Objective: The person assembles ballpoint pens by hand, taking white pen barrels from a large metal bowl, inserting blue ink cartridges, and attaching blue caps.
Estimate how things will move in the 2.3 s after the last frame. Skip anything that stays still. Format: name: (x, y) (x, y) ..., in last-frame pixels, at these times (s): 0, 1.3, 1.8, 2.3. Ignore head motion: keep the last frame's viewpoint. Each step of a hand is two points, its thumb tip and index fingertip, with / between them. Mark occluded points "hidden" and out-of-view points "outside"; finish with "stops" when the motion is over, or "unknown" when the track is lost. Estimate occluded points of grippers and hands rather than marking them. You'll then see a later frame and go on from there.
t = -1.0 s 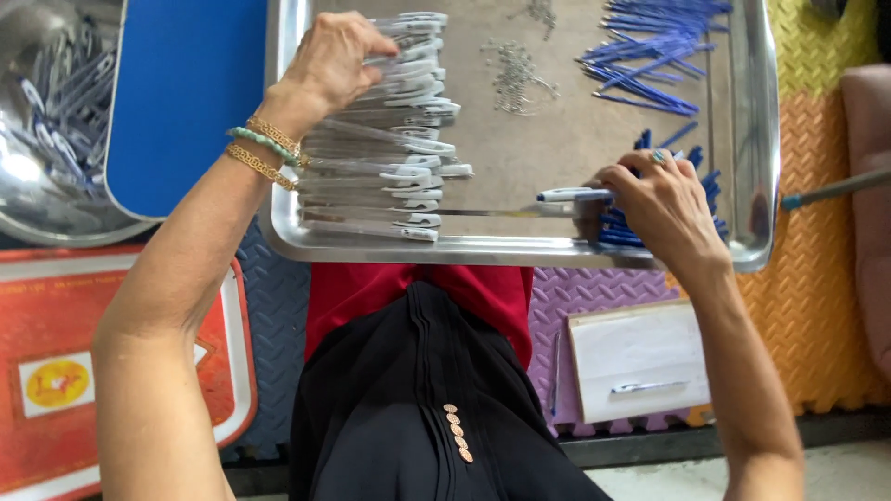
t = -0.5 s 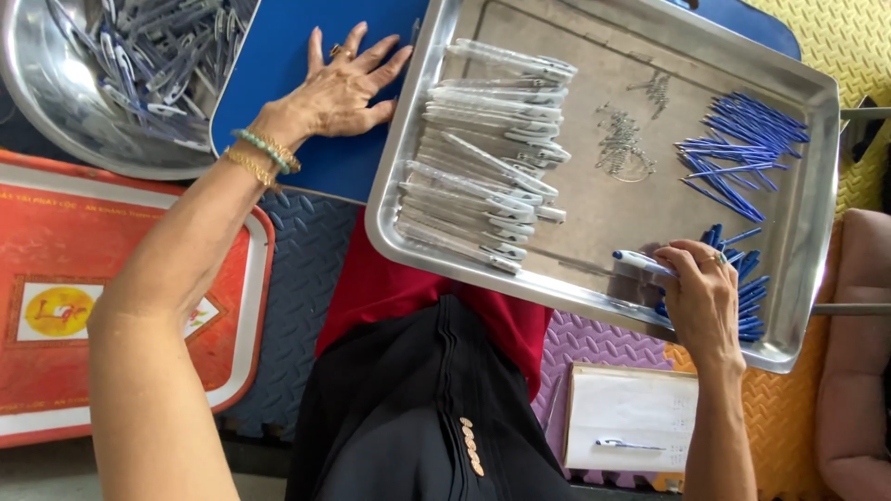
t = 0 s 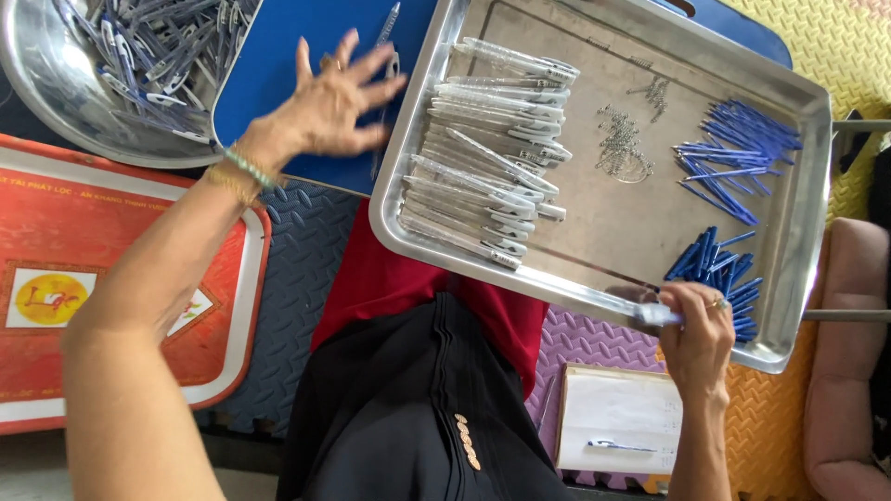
large steel tray: (601, 156) (612, 138) (621, 135) (621, 135)
white pen with blue tip: (660, 316) (652, 316) (644, 226) (676, 182)
clear and blue pen: (388, 25) hidden (397, 5) outside
left hand: (388, 129)/(409, 71) (416, 90)/(411, 26) (386, 16)/(381, 23) outside
right hand: (673, 300)/(668, 287) (647, 284)/(656, 278) (677, 229)/(666, 197) (665, 146)/(712, 100)

